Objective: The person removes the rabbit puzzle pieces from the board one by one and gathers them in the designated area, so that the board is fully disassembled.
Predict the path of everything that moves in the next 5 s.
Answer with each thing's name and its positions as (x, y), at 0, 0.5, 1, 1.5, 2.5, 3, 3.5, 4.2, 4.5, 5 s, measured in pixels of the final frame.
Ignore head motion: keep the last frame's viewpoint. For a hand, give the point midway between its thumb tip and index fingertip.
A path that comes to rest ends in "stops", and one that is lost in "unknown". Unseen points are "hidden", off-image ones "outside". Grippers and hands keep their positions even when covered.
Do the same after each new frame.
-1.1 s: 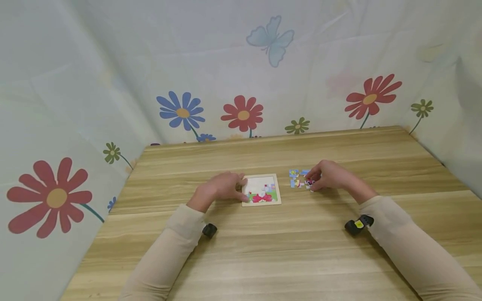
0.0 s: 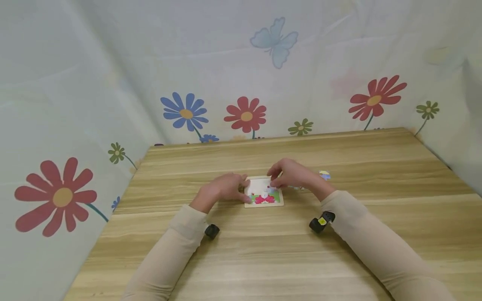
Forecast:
pale blue and white puzzle piece: (272, 191) (269, 189) (269, 190) (269, 189) (271, 188) (284, 178) (317, 181) (329, 185) stops
right hand: (264, 181) (260, 189) (260, 192) (261, 191) (267, 186) (279, 176) (312, 178) (320, 183) stops

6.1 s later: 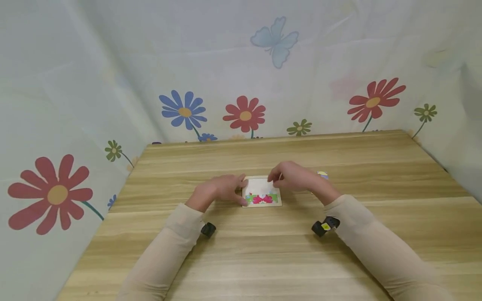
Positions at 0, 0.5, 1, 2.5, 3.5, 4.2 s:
green corner puzzle piece: (249, 199) (249, 199) (249, 199) (249, 198) (248, 196) (282, 186)
right hand: (268, 183) (247, 197) (248, 198) (247, 196) (246, 193) (278, 185)

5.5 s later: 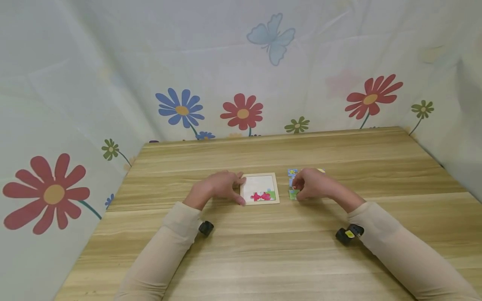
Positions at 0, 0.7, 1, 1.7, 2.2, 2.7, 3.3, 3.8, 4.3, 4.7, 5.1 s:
red and white puzzle piece: hidden hidden hidden (256, 197) (257, 197) (257, 196) (258, 195) (257, 196) (258, 194) (267, 182) (297, 183)
right hand: (291, 193) (291, 192) (288, 185) (252, 195) (252, 196) (253, 196) (255, 192) (255, 192) (254, 191) (262, 181) (292, 181)

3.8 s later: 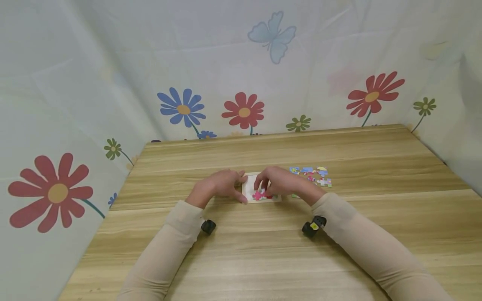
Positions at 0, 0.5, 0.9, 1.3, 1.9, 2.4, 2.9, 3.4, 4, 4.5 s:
red and white puzzle piece: (259, 195) (260, 192) (269, 181) (298, 181) (314, 192) (311, 193) stops
right hand: (256, 191) (256, 189) (264, 180) (294, 180) (306, 191) (305, 192) (304, 193) (304, 194) (277, 182) (261, 192)

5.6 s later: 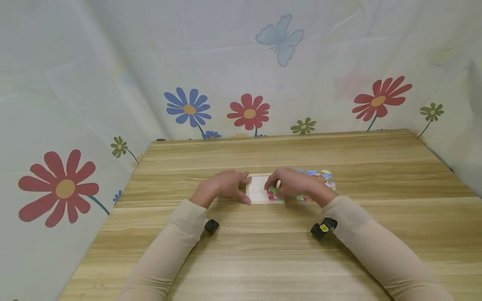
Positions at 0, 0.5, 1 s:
green and red corner puzzle piece: (273, 194) (289, 188) (327, 192)
right hand: (267, 191) (283, 187) (317, 189)

